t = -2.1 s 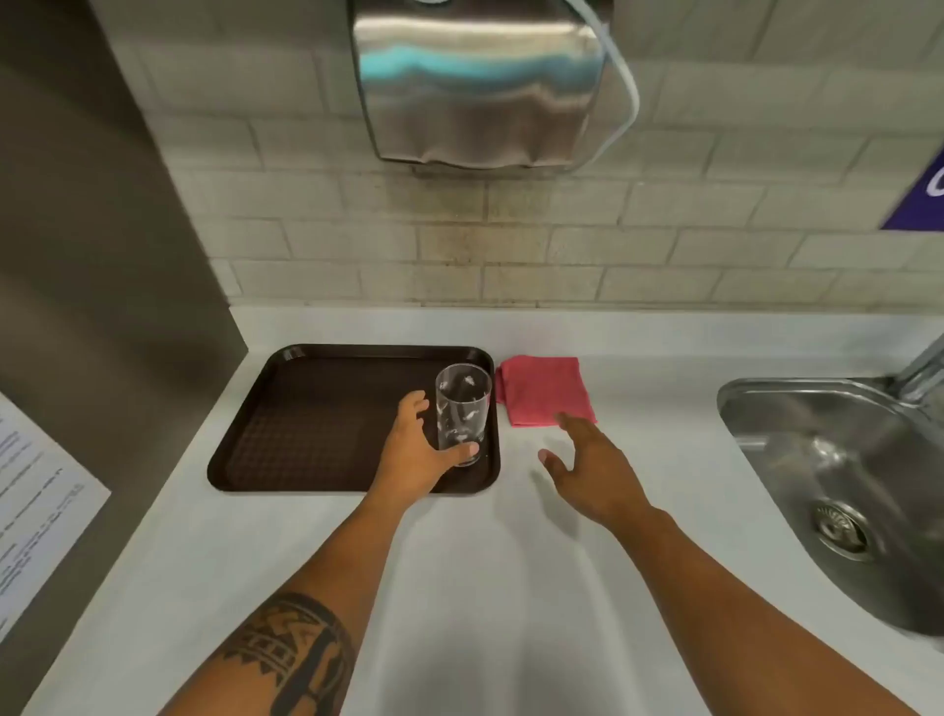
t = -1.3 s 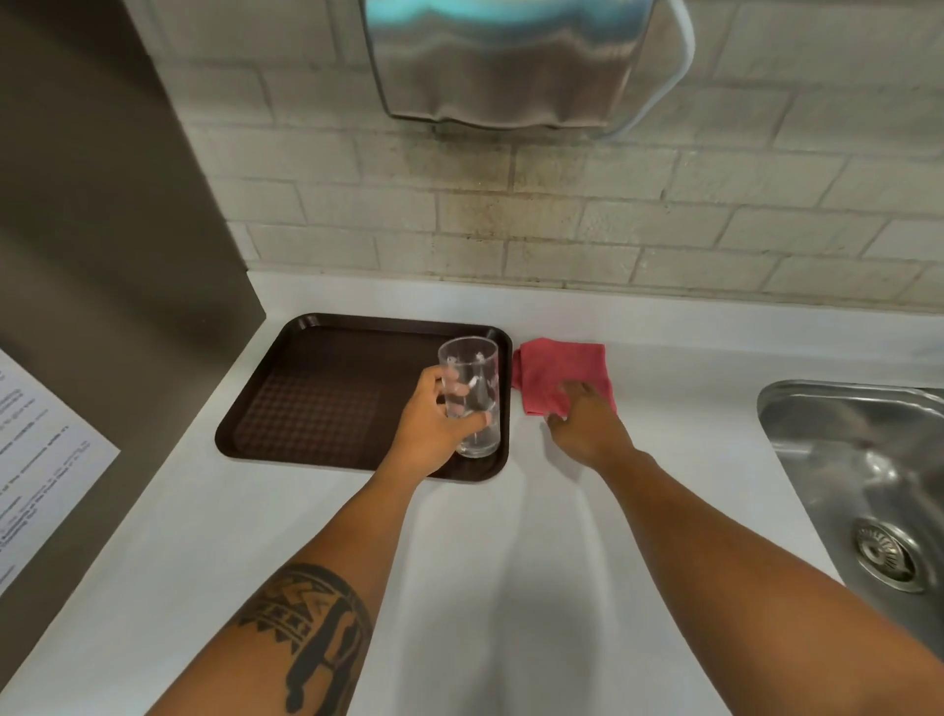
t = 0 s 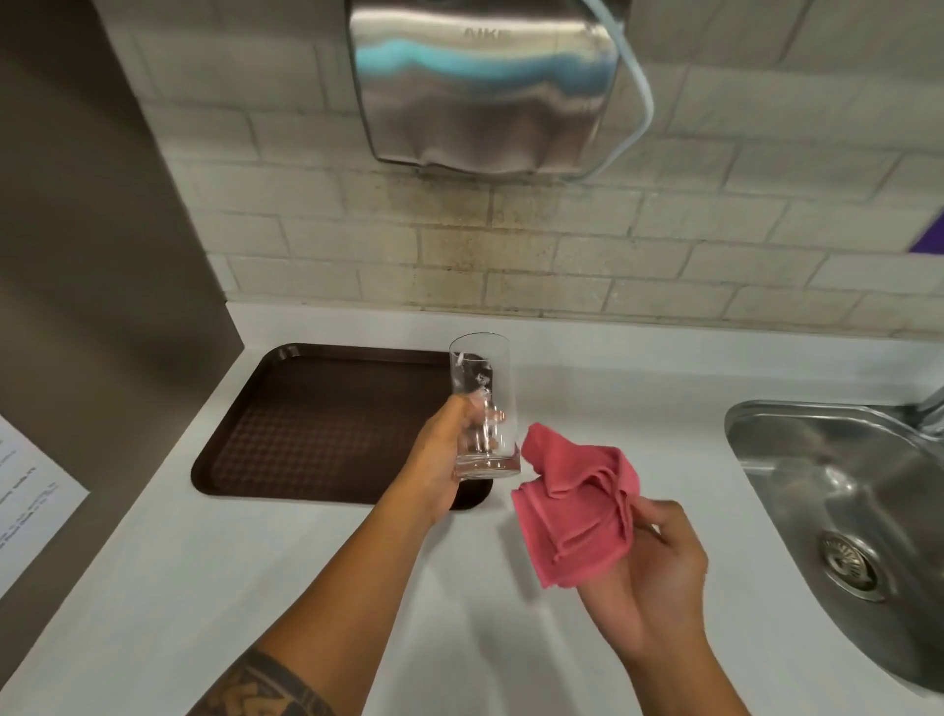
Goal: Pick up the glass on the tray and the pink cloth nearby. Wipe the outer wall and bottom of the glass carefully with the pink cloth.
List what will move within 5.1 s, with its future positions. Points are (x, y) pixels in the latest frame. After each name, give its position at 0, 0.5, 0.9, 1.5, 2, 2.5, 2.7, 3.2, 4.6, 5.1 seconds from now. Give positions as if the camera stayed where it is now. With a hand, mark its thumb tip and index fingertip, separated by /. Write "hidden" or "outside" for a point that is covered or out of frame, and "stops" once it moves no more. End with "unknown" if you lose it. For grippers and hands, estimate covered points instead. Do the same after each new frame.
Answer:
clear drinking glass: (484, 406) (520, 398) (515, 388) (535, 387) (541, 408) (533, 371) (524, 355) (536, 380) (536, 379) (530, 360)
pink cloth: (577, 503) (531, 483) (528, 456) (553, 447) (556, 357) (529, 432) (524, 397) (573, 355) (565, 374) (528, 417)
left hand: (489, 405)/(502, 410) (521, 402)/(561, 435) (504, 382)/(541, 401) (515, 354)/(537, 373) (517, 364)/(541, 381) (504, 351)/(543, 369) (496, 331)/(537, 336) (509, 341)/(546, 355) (541, 340)/(529, 356) (523, 341)/(537, 354)
right hand: (633, 496)/(603, 475) (538, 460)/(548, 451) (523, 444)/(558, 387) (566, 407)/(564, 375) (573, 311)/(578, 268) (542, 411)/(561, 343) (538, 356)/(566, 284) (581, 313)/(549, 305) (581, 332)/(556, 309) (543, 384)/(567, 318)

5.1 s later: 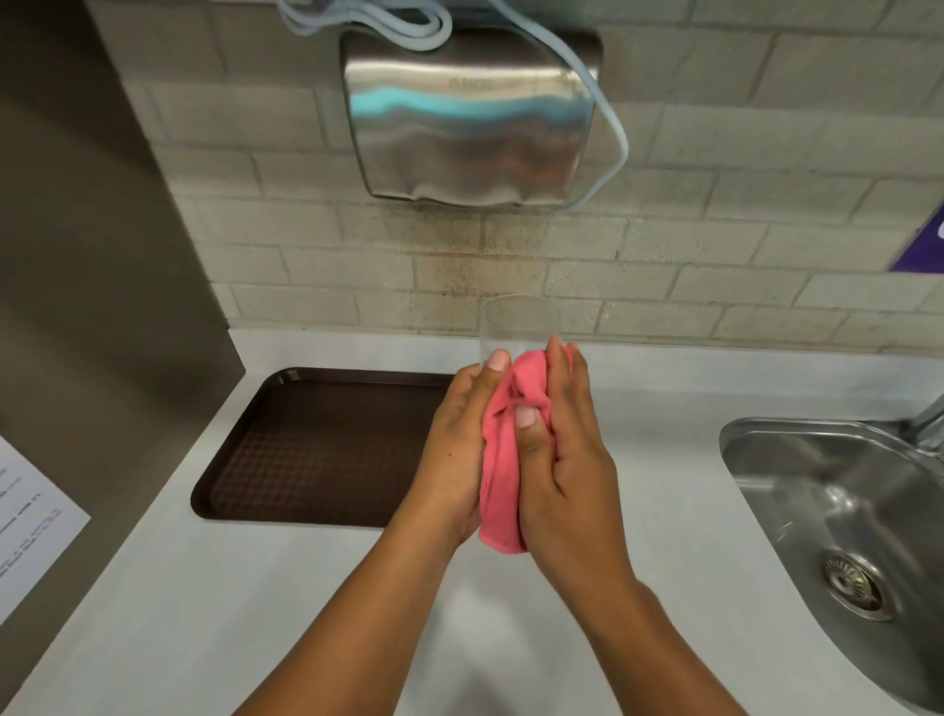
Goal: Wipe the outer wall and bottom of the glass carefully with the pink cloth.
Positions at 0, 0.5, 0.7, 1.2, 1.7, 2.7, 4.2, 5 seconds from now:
clear drinking glass: (518, 384) (525, 406) (515, 399) (525, 391) (527, 397) (528, 388) (514, 405) (506, 401)
pink cloth: (515, 440) (564, 367) (558, 414) (540, 449) (569, 354) (566, 385) (558, 421) (531, 365)
left hand: (509, 366)/(525, 378) (503, 368)/(529, 384) (488, 367)/(532, 386) (495, 358)/(527, 370) (505, 364)/(526, 370) (488, 350)/(533, 364) (506, 358)/(533, 384) (485, 351)/(526, 370)
right hand: (527, 408)/(550, 344) (580, 322)/(549, 307) (568, 381)/(550, 354) (532, 413)/(584, 337) (580, 301)/(548, 308) (572, 334)/(527, 335) (584, 363)/(539, 357) (541, 306)/(517, 297)

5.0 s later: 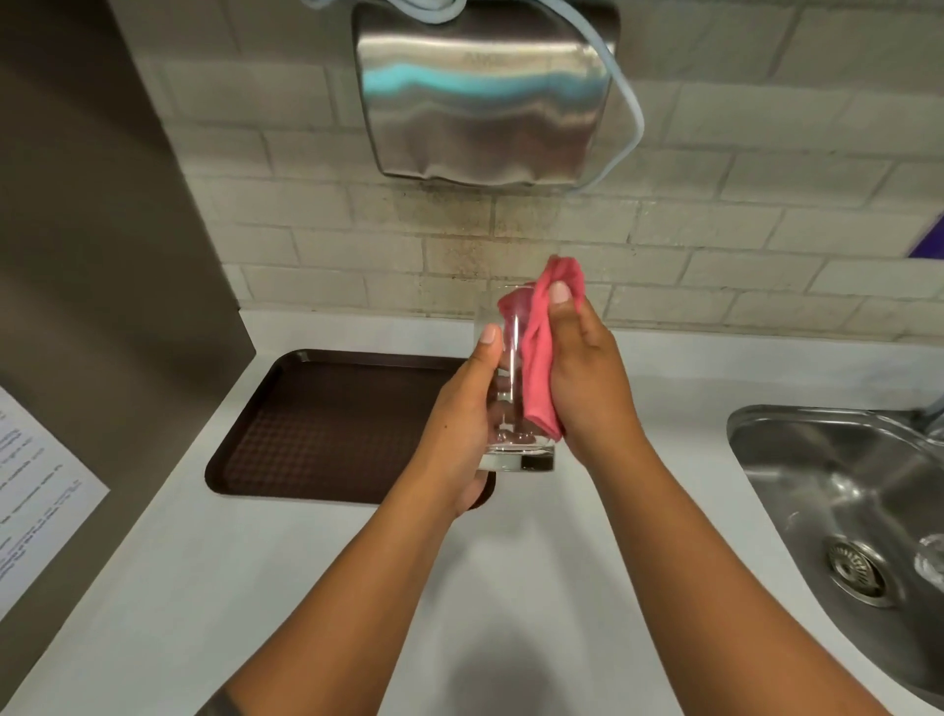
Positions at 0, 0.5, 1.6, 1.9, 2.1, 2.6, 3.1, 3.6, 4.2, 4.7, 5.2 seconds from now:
clear drinking glass: (516, 379) (511, 367) (536, 373) (523, 383) (517, 368) (527, 386) (530, 370) (533, 398) (526, 366) (537, 386) (520, 383)
pink cloth: (541, 344) (505, 416) (551, 409) (555, 408) (536, 437) (554, 375) (520, 418) (561, 376) (537, 453) (539, 409) (562, 402)
left hand: (496, 330)/(537, 349) (483, 318)/(536, 346) (498, 325)/(538, 358) (495, 327)/(527, 360) (482, 315)/(518, 354) (489, 327)/(535, 363) (490, 327)/(546, 356) (501, 329)/(543, 378) (474, 313)/(536, 350) (490, 331)/(554, 357) (496, 314)/(549, 362)
right hand: (553, 284)/(528, 277) (506, 364)/(542, 293) (552, 375)/(601, 312) (569, 378)/(582, 343) (540, 409)/(565, 361) (566, 318)/(553, 289) (525, 387)/(579, 316) (577, 307)/(559, 283) (543, 412)/(591, 344) (544, 352)/(600, 293) (583, 343)/(552, 320)

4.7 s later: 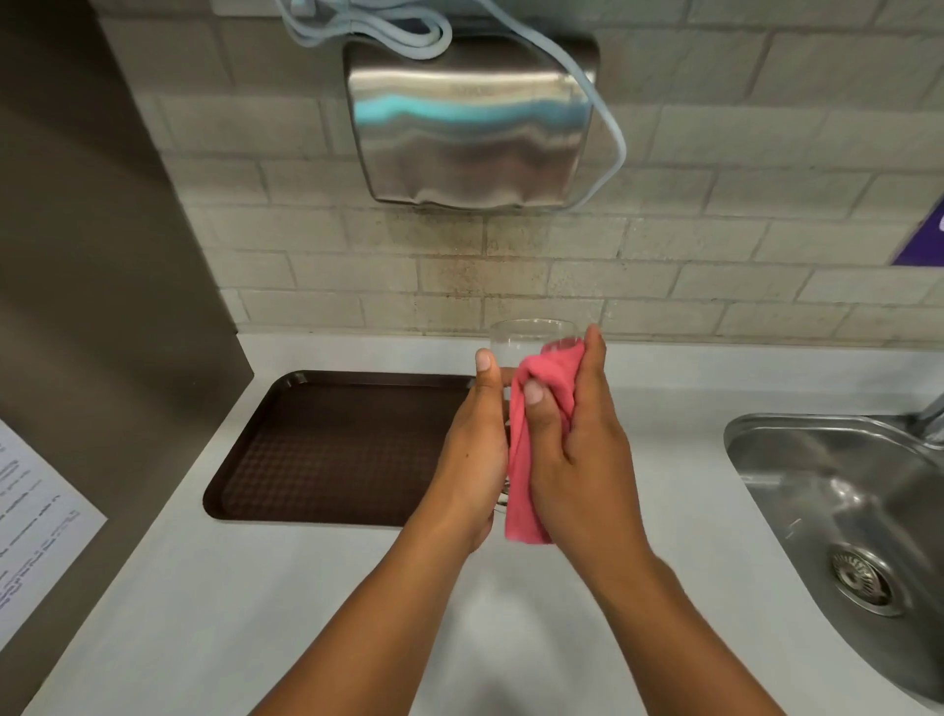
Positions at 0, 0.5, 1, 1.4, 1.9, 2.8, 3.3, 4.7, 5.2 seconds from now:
clear drinking glass: (531, 404) (514, 402) (524, 395) (515, 398) (509, 374) (510, 381) (524, 385) (519, 390) (514, 400)
pink cloth: (533, 428) (555, 420) (513, 434) (535, 390) (517, 445) (547, 460) (535, 463) (512, 402) (547, 403)
left hand: (483, 352)/(547, 375) (488, 335)/(542, 381) (504, 366)/(536, 387) (476, 324)/(534, 354) (468, 310)/(526, 353) (467, 319)/(534, 369) (493, 344)/(510, 365) (507, 325)/(549, 331) (496, 340)/(544, 369)
right hand: (535, 372)/(589, 312) (573, 361)/(543, 339) (506, 428)/(523, 353) (535, 358)/(552, 288) (516, 440)/(532, 366) (567, 413)/(534, 379) (533, 432)/(575, 363) (503, 375)/(537, 296) (554, 346)/(568, 295)

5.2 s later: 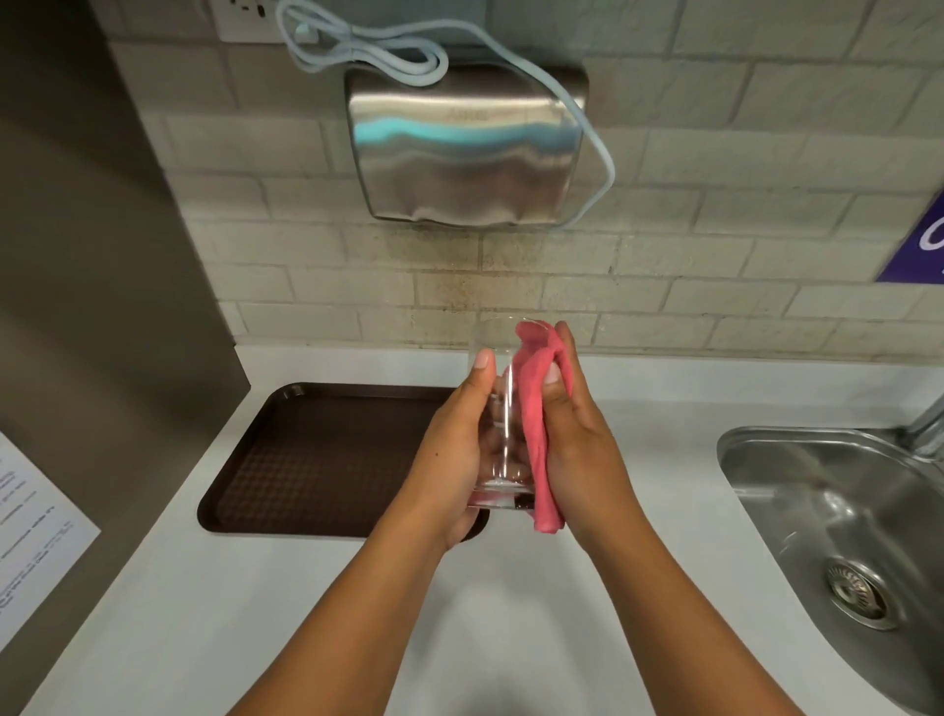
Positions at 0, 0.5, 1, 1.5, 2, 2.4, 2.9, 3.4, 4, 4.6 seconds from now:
clear drinking glass: (507, 412) (509, 404) (513, 422) (506, 412) (520, 417) (513, 400) (516, 396) (527, 421) (512, 402) (498, 396)
pink cloth: (538, 415) (496, 420) (549, 386) (540, 411) (547, 412) (535, 459) (536, 441) (550, 382) (514, 407) (544, 441)
left hand: (489, 354)/(537, 382) (485, 345)/(530, 357) (491, 359)/(546, 399) (478, 356)/(534, 398) (503, 360)/(544, 393) (493, 340)/(530, 381) (507, 346)/(515, 365) (499, 353)/(532, 373) (477, 347)/(532, 366) (505, 343)/(521, 356)
right hand: (545, 360)/(559, 311) (483, 421)/(510, 338) (562, 317)/(522, 304) (547, 355)/(549, 303) (549, 340)/(558, 300) (546, 399)/(511, 390) (538, 422)/(563, 366) (563, 315)/(536, 307) (502, 363)/(547, 289) (551, 384)/(506, 381)

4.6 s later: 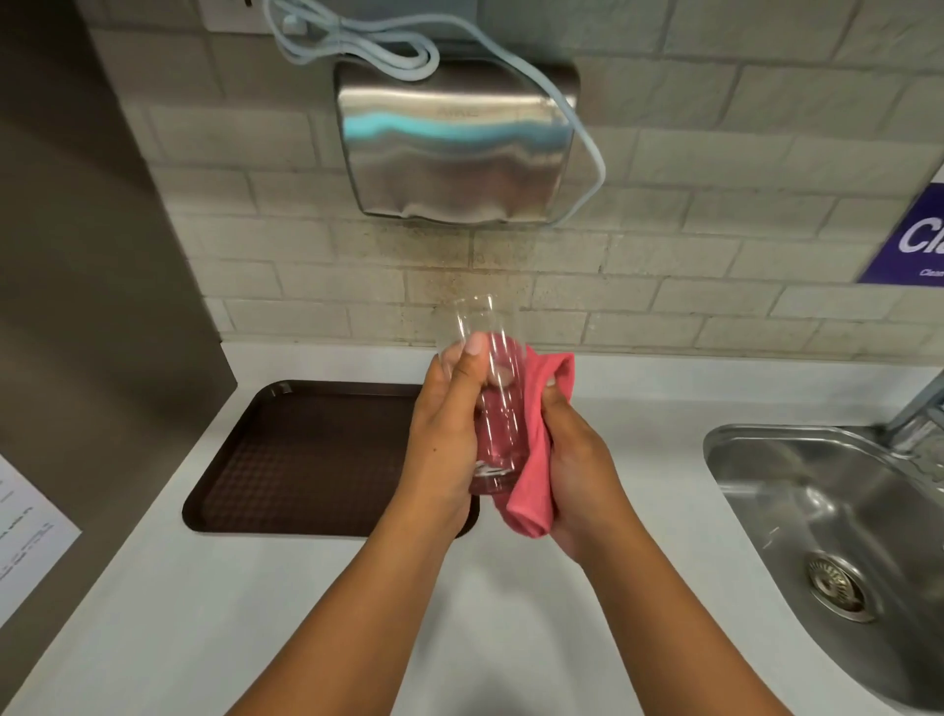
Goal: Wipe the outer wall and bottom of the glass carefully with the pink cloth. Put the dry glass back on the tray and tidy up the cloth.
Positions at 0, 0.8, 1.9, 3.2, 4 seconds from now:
clear drinking glass: (488, 394) (479, 395) (432, 415) stops
pink cloth: (534, 438) (530, 528) (549, 513) (525, 449) (519, 407)
left hand: (496, 341)/(512, 354) (497, 400)/(469, 340) (525, 451)/(537, 489) (529, 473)/(517, 435) (516, 430)/(510, 401)
right hand: (541, 382)/(497, 379) (541, 469)/(515, 467) (605, 444)/(524, 469) (528, 476)/(534, 439) (520, 431)/(526, 401)

